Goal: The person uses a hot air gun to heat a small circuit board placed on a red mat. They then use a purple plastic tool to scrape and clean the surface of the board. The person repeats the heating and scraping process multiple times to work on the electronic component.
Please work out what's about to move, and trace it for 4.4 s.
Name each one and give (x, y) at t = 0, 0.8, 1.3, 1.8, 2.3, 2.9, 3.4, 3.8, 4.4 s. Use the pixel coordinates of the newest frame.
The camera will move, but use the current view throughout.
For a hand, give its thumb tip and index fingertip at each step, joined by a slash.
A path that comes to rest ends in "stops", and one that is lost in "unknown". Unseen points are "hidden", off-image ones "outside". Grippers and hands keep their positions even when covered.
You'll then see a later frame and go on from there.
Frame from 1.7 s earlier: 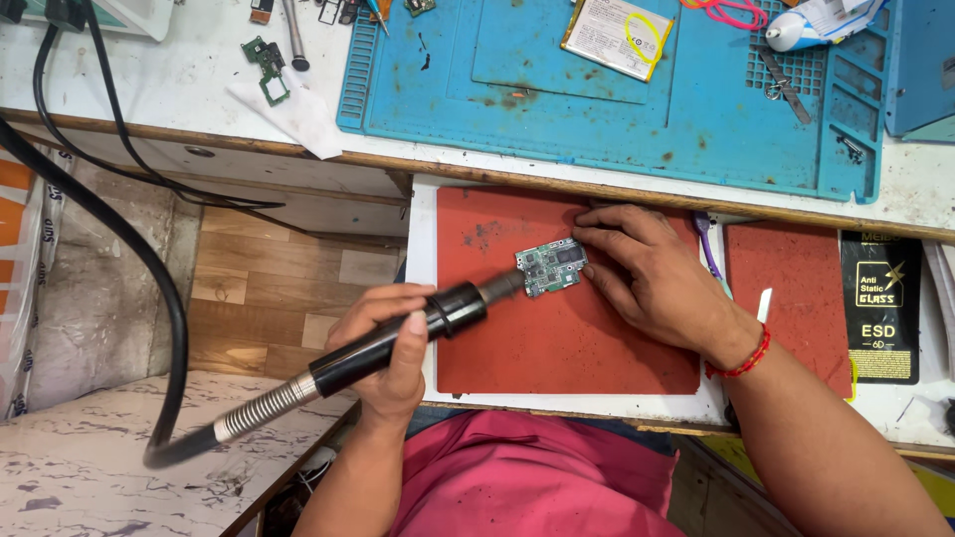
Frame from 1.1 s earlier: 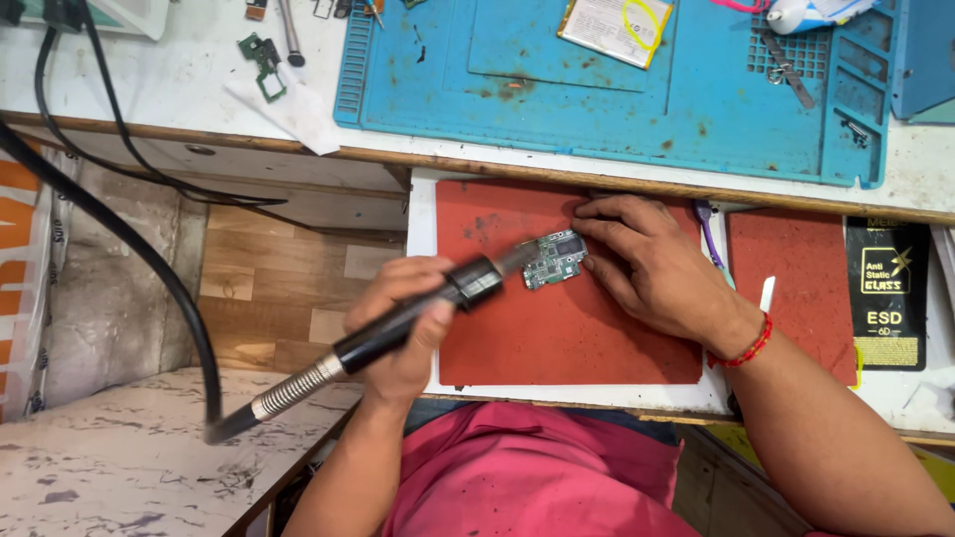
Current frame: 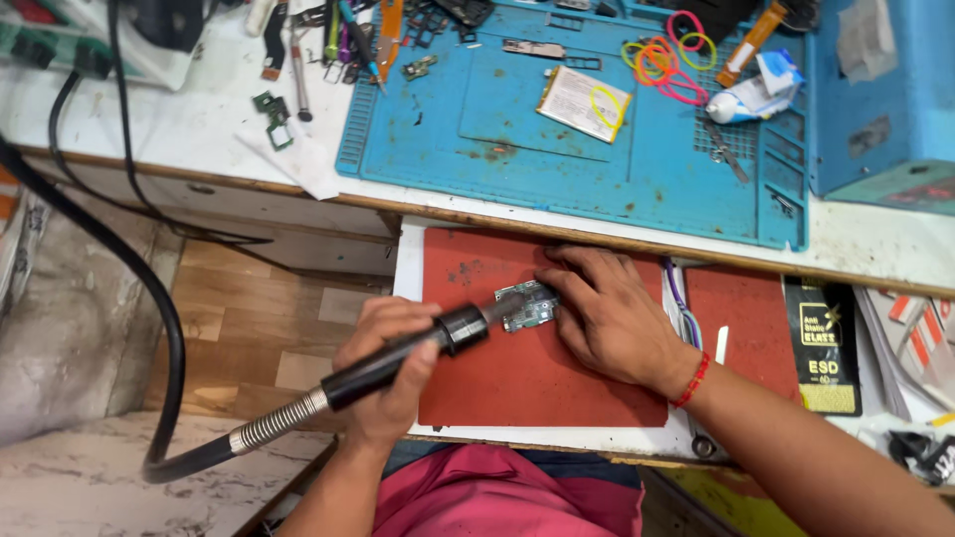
left hand: (435, 343)/(428, 324) (427, 349)/(420, 331) (428, 349)/(419, 327) (445, 364)/(432, 335) (439, 363)/(430, 340) (431, 359)/(427, 341) (436, 360)/(429, 343) (434, 359)/(426, 342) (436, 355)/(425, 334)

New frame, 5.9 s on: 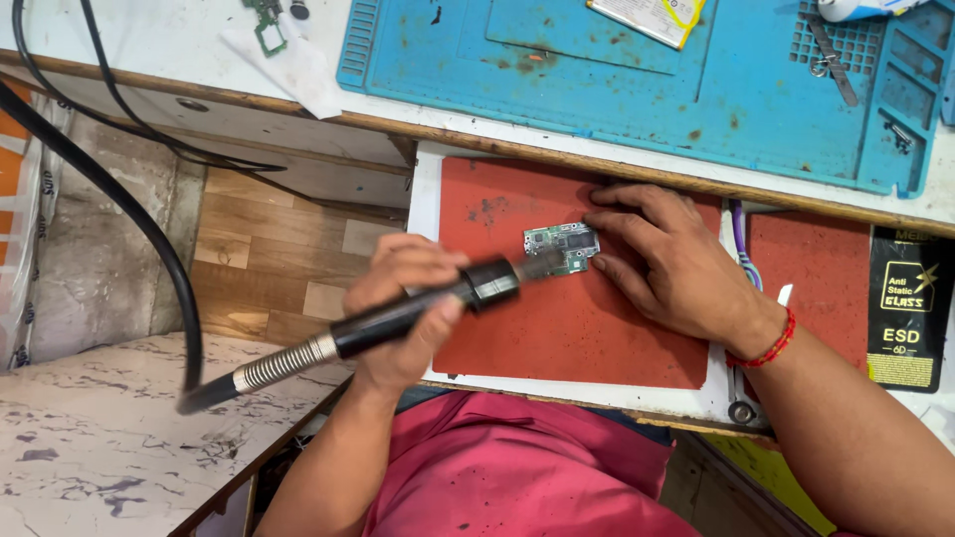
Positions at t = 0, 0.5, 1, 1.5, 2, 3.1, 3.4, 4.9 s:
black hot air gun: (412, 312) (426, 309) (423, 322) (379, 296) (385, 293) (428, 323) (430, 321) (398, 304)
left hand: (461, 302)/(452, 280) (477, 303)/(463, 275) (466, 305)/(459, 283) (417, 274)/(416, 262) (425, 277)/(424, 264) (477, 319)/(467, 290) (475, 307)/(465, 280) (448, 290)/(438, 272)

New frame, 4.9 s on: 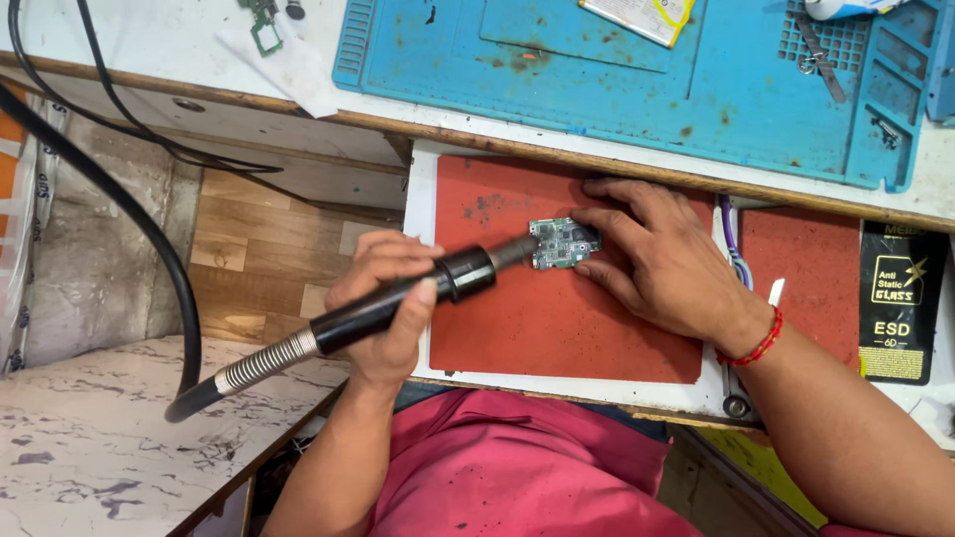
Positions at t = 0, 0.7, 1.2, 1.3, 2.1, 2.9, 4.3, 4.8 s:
black hot air gun: (389, 304) (395, 299) (408, 311) (416, 316) (421, 315) (426, 323) (405, 311) (408, 316)
left hand: (439, 289)/(430, 271) (445, 289)/(437, 271) (459, 302)/(451, 281) (459, 301)/(449, 279) (476, 312)/(463, 283) (476, 316)/(464, 291) (440, 294)/(435, 276) (450, 296)/(441, 280)
right hand: (585, 272)/(577, 212) (592, 270)/(580, 208) (600, 275)/(577, 216) (602, 278)/(577, 218) (605, 259)/(588, 215) (594, 267)/(579, 219) (601, 254)/(590, 210) (604, 254)/(591, 210)

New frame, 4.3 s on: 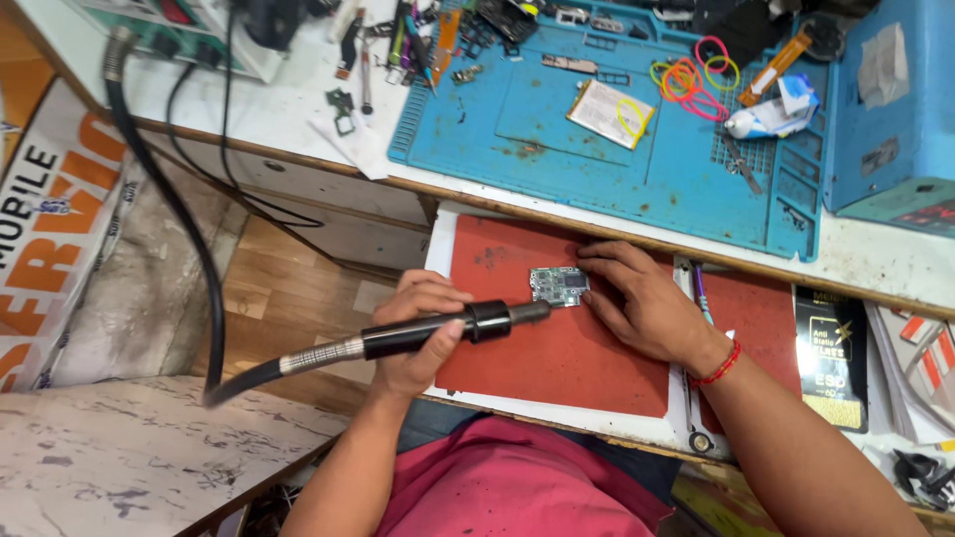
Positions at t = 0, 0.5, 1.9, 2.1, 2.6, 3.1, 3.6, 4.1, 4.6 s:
black hot air gun: (427, 331) (429, 335) (442, 346) (432, 333) (429, 342) (433, 347) (430, 333) (424, 332) (435, 330)
left hand: (457, 318)/(453, 305) (465, 320)/(458, 308) (485, 343)/(475, 324) (474, 331)/(466, 313) (467, 330)/(457, 309) (467, 332)/(454, 312) (467, 327)/(458, 310) (463, 328)/(454, 312) (482, 335)/(468, 311)

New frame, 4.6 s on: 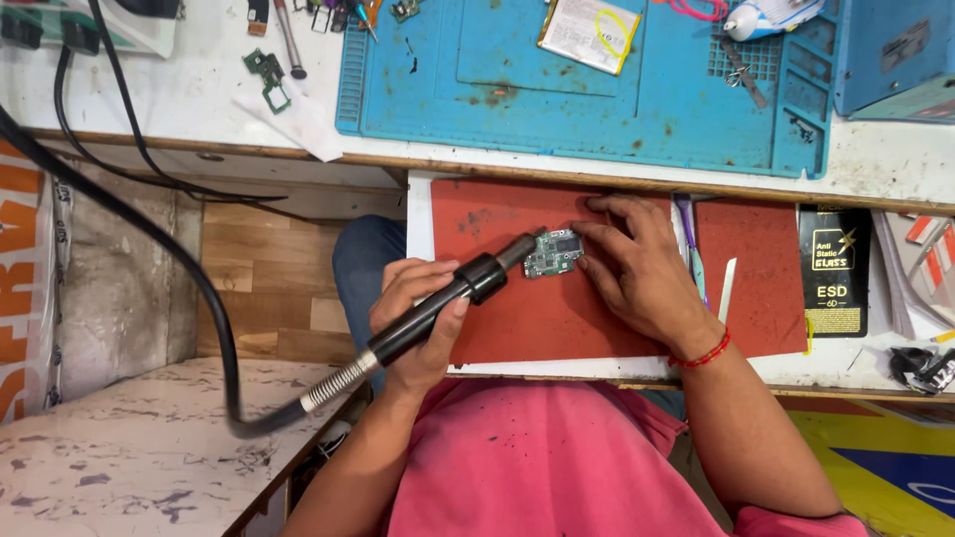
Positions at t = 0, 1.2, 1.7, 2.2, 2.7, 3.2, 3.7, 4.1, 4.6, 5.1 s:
black hot air gun: (425, 313) (409, 332) (425, 340) (439, 330) (437, 336) (436, 325) (430, 319) (404, 318) (434, 325) (431, 323)
left hand: (474, 312)/(455, 287) (446, 316)/(437, 302) (457, 321)/(447, 301) (480, 324)/(464, 296) (473, 319)/(462, 296) (480, 311)/(463, 287) (479, 319)/(466, 293) (443, 302)/(434, 286) (476, 319)/(467, 296) (468, 314)/(456, 292)

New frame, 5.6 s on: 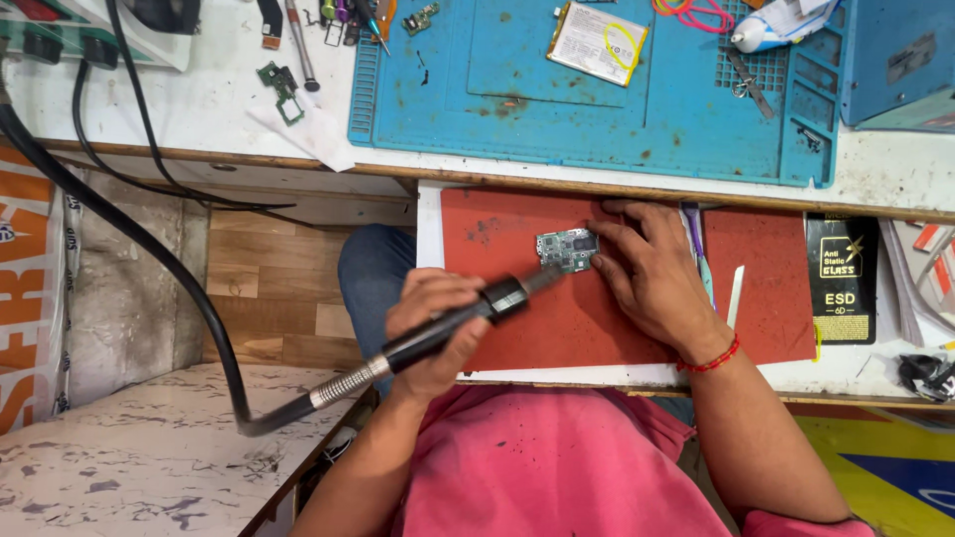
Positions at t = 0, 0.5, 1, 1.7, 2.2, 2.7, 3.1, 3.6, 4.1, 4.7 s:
black hot air gun: (443, 328) (453, 332) (455, 334) (438, 322) (437, 318) (427, 317) (446, 326) (447, 327) (434, 317) (455, 337)

